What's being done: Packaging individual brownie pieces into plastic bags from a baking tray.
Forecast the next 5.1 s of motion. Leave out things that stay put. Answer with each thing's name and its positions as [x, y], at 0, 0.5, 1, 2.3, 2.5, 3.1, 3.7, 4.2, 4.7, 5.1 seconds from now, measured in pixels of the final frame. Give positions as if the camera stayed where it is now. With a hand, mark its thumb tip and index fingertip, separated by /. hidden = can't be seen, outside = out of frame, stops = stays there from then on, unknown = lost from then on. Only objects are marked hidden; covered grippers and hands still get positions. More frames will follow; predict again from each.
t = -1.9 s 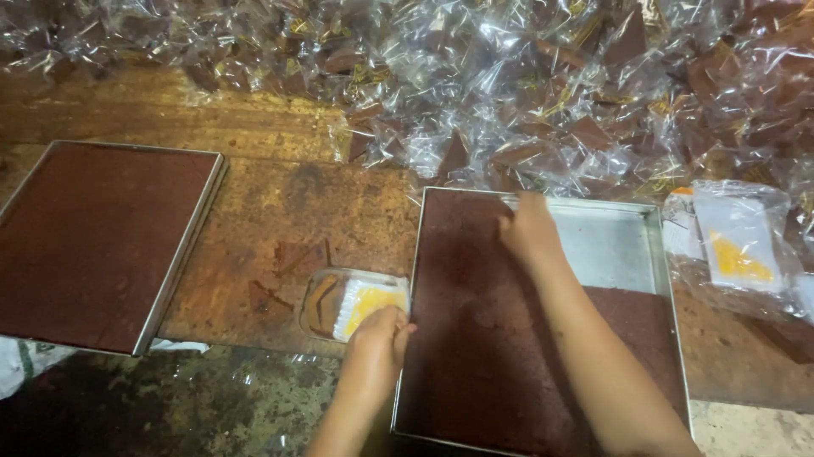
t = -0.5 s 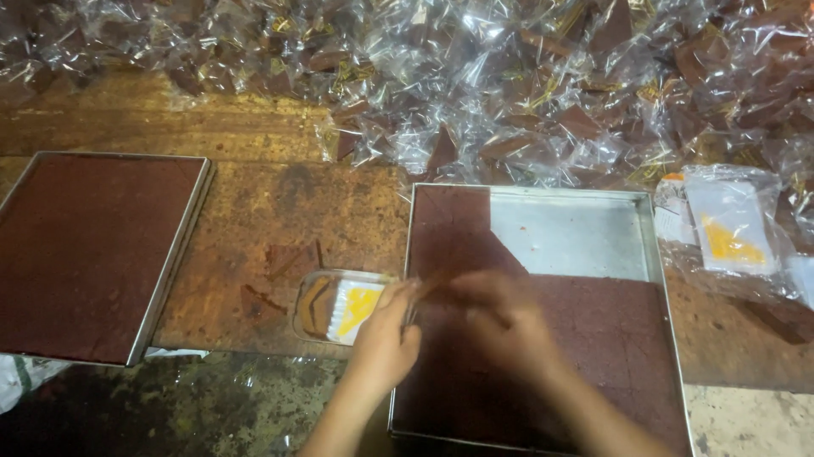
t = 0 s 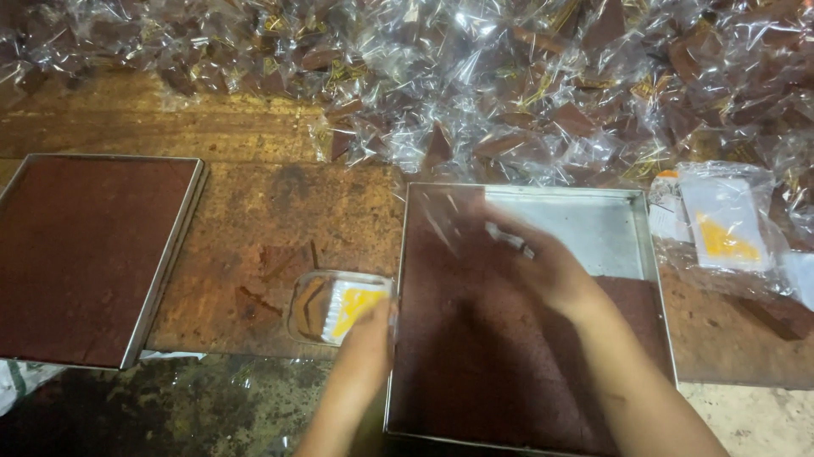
triangular brownie piece: [501, 247] [504, 237] [420, 314] hidden hidden hidden hidden hidden hidden hidden
triangular brownie piece: [470, 200] [470, 200] [470, 200] [446, 309] [442, 235] hidden hidden hidden hidden hidden
triangular brownie piece: [459, 214] [459, 214] [459, 214] [459, 214] [459, 214] [438, 261] [396, 144] hidden hidden hidden
triangular brownie piece: hidden hidden hidden hidden hidden hidden [470, 240] [471, 263] [490, 345] hidden
clear bag with yellow print: hidden [365, 302] [390, 292] hidden hidden hidden hidden hidden hidden hidden
clear bag with yellow print: hidden hidden hidden [440, 301] [436, 238] hidden hidden hidden hidden hidden
clear bag with yellow print: hidden hidden hidden hidden [365, 300] [384, 291] [411, 148] hidden hidden hidden
clear bag with yellow print: hidden hidden hidden hidden hidden hidden [364, 304] [387, 301] [488, 351] hidden
left hand: [378, 337]/[393, 303] [394, 324]/[391, 309] [402, 332]/[416, 281] [425, 329]/[438, 294] [395, 319]/[393, 295] [382, 310]/[401, 281] [394, 332]/[392, 334] [395, 328]/[412, 295] [417, 322]/[429, 311] [392, 325]/[396, 329]
right hand: [491, 249]/[474, 213] [516, 250]/[499, 224] [439, 342]/[419, 303] [455, 312]/[443, 315] [480, 264]/[431, 233] [447, 282]/[434, 266] [503, 204]/[490, 186] [448, 276]/[465, 259] [502, 316]/[479, 328] [450, 262]/[459, 217]

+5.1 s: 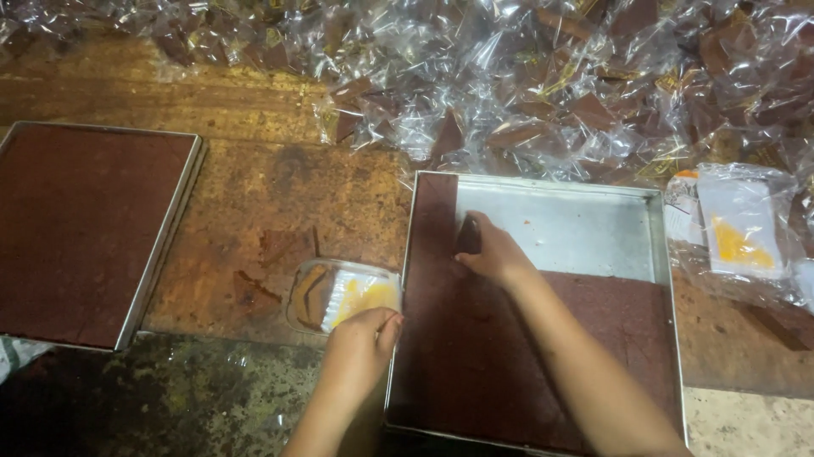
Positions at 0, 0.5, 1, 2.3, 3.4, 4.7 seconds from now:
triangular brownie piece: [468, 236] [417, 289] hidden hidden hidden hidden
triangular brownie piece: hidden hidden hidden [466, 290] [480, 372] hidden
clear bag with yellow print: [369, 298] [420, 274] hidden hidden hidden hidden
clear bag with yellow print: hidden hidden hidden [369, 298] [476, 375] hidden
clear bag with yellow print: hidden hidden hidden hidden [366, 309] [409, 310]
left hand: [396, 321]/[400, 325] [433, 342]/[457, 304] [404, 332]/[391, 336] [404, 333]/[398, 331] [443, 375]/[475, 362] [419, 358]/[436, 313]
right hand: [458, 258]/[470, 211] [468, 339]/[459, 349] [467, 280]/[479, 252] [451, 303]/[473, 237] [504, 367]/[463, 350] [464, 380]/[428, 330]

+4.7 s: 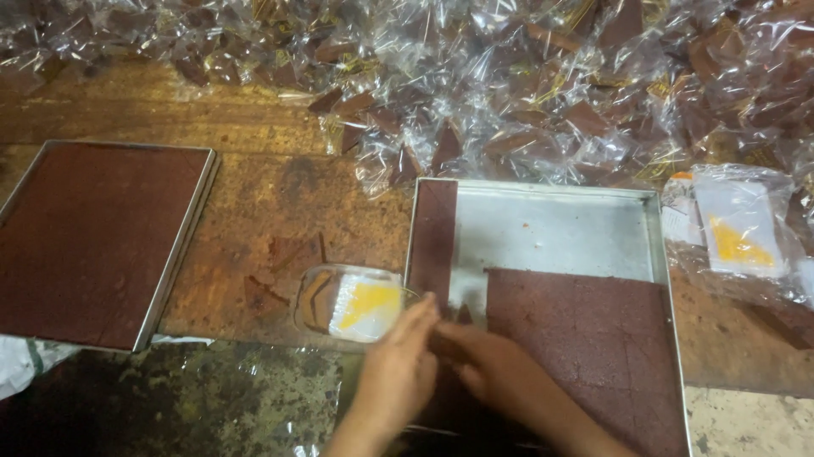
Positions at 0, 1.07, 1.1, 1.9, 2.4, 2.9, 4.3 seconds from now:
triangular brownie piece: hidden hidden hidden [469, 381] [430, 321] hidden hidden
triangular brownie piece: hidden hidden hidden hidden hidden [460, 405] [443, 292]
clear bag with yellow print: hidden hidden hidden [372, 294] [413, 305] hidden hidden
clear bag with yellow print: hidden hidden hidden hidden hidden [371, 298] [441, 282]
left hand: [421, 353]/[436, 309] [405, 338]/[419, 292] [407, 335]/[418, 286] [385, 321]/[393, 320] [414, 344]/[425, 294] [414, 314]/[405, 290] [461, 355]/[473, 327]
right hand: [465, 374]/[429, 326] [457, 356]/[430, 318] [457, 361]/[425, 319] [474, 426]/[463, 370] [455, 363]/[434, 326] [500, 353]/[478, 348] [465, 319]/[473, 322]

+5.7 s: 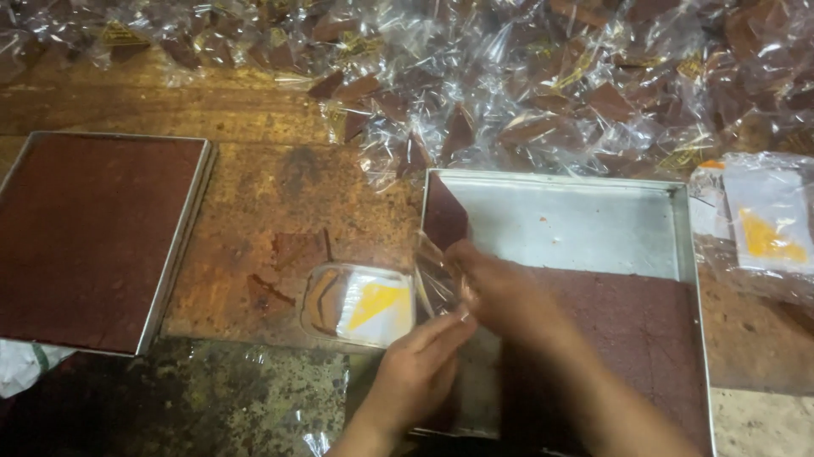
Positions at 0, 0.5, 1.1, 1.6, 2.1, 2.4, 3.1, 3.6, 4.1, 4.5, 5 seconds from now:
triangular brownie piece: [439, 198] [441, 194] [449, 291] hidden hidden hidden hidden hidden hidden hidden hidden
triangular brownie piece: [454, 225] [454, 225] [454, 225] [451, 224] [427, 313] [444, 287] hidden hidden hidden hidden hidden
triangular brownie piece: hidden hidden hidden [441, 244] [441, 244] [441, 244] [432, 277] [452, 293] hidden hidden hidden
triangular brownie piece: hidden hidden hidden hidden hidden hidden hidden hidden [441, 279] [423, 316] hidden
clear bag with yellow print: [378, 307] [377, 301] [448, 282] hidden hidden hidden hidden hidden hidden hidden hidden
clear bag with yellow print: hidden hidden [377, 308] [381, 305] [401, 300] [435, 290] hidden hidden hidden hidden hidden
clear bag with yellow print: hidden hidden hidden hidden hidden [381, 305] [393, 308] [446, 293] hidden hidden hidden
clear bag with yellow print: hidden hidden hidden hidden hidden hidden hidden [375, 297] [382, 305] [406, 296] hidden
left hand: [448, 347]/[469, 323] [401, 326]/[410, 315] [452, 364]/[474, 330] [411, 329]/[412, 334] [405, 331]/[416, 280] [430, 361]/[454, 311] [397, 341]/[405, 290] [404, 309]/[411, 297] [395, 326]/[394, 331] [412, 339]/[428, 289] [416, 337]/[402, 345]
right hand: [466, 291]/[450, 275] [441, 208]/[451, 181] [456, 306]/[455, 277] [463, 238]/[463, 226] [460, 342]/[434, 316] [475, 298]/[469, 296] [444, 298]/[433, 278] [493, 316]/[470, 312] [448, 307]/[434, 268] [434, 341]/[418, 307] [461, 260]/[468, 222]

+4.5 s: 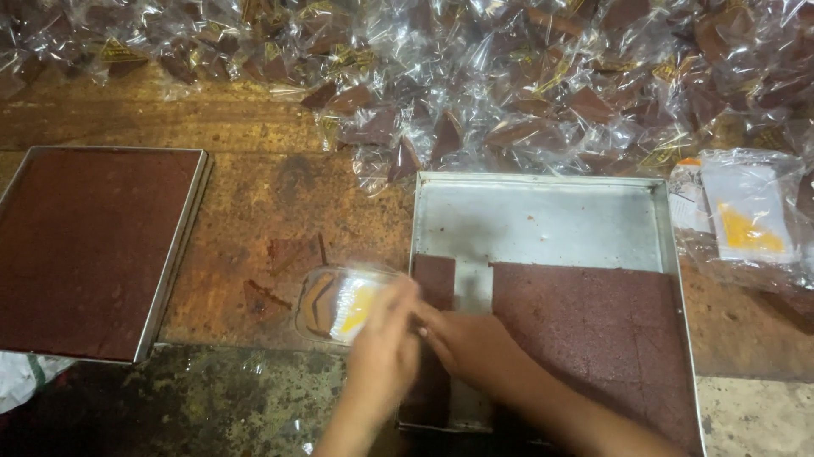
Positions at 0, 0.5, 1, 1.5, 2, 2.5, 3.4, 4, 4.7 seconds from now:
triangular brownie piece: [440, 270] [440, 270] [408, 310] [359, 160] hidden hidden hidden hidden hidden
triangular brownie piece: hidden [423, 286] [423, 286] [423, 286] [423, 280] [440, 316] hidden hidden hidden
triangular brownie piece: hidden hidden hidden hidden [434, 325] [437, 324] [441, 322] [389, 141] hidden
triangular brownie piece: hidden hidden hidden hidden hidden hidden hidden [422, 343] [426, 315]
clear bag with yellow print: hidden [375, 304] [387, 296] [353, 173] hidden hidden hidden hidden hidden
clear bag with yellow print: hidden hidden hidden [369, 311] [388, 304] [438, 313] hidden hidden hidden
clear bag with yellow print: hidden hidden hidden hidden hidden [367, 306] [399, 292] [381, 163] hidden
clear bag with yellow print: hidden hidden hidden hidden hidden hidden hidden [368, 311] [391, 310]
left hand: [404, 333]/[416, 284] [408, 333]/[394, 341] [399, 329]/[405, 280] [391, 347]/[401, 341] [385, 338]/[400, 298] [413, 320]/[419, 309] [414, 345]/[434, 296] [388, 347]/[404, 337] [398, 339]/[408, 294]
right hand: [425, 336]/[409, 303] [449, 257]/[455, 221] [450, 347]/[405, 310] [450, 270]/[437, 233] [445, 298]/[435, 274] [482, 311]/[446, 310] [452, 335]/[442, 322] [472, 293]/[467, 242] [450, 335]/[433, 313]

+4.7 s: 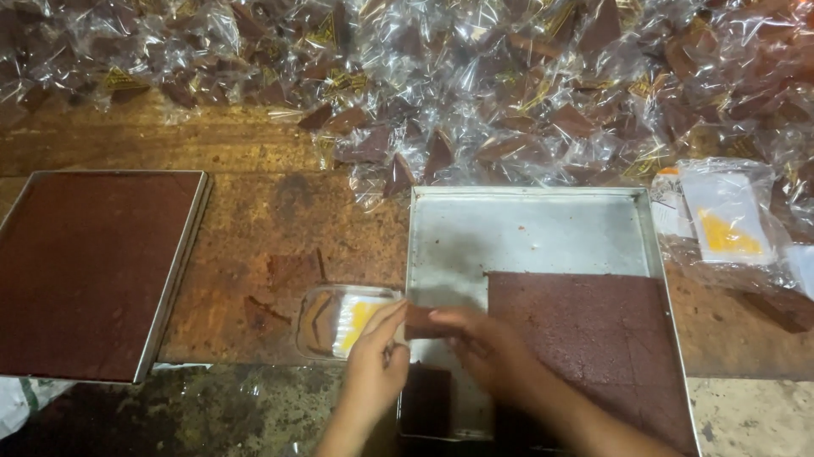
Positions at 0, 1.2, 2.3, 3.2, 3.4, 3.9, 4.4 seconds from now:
triangular brownie piece: [436, 386] [468, 322] hidden hidden hidden hidden hidden
triangular brownie piece: [417, 414] [417, 414] [407, 268] hidden hidden hidden hidden
triangular brownie piece: hidden hidden hidden [513, 286] [513, 286] [510, 289] [491, 279]
clear bag with yellow print: hidden hidden [367, 324] [435, 326] hidden hidden hidden
clear bag with yellow print: hidden hidden hidden [371, 324] [370, 324] [381, 317] [406, 319]
left hand: [399, 348]/[408, 303] [394, 338]/[403, 328] [409, 347]/[402, 325] [456, 384]/[477, 353] [413, 336]/[405, 321] [409, 347]/[414, 341] [420, 347]/[428, 302]
right hand: [450, 342]/[433, 320] [460, 339]/[466, 306] [476, 335]/[433, 304] [438, 352]/[422, 302] [507, 364]/[444, 348] [511, 310]/[512, 279] [507, 296]/[506, 268]

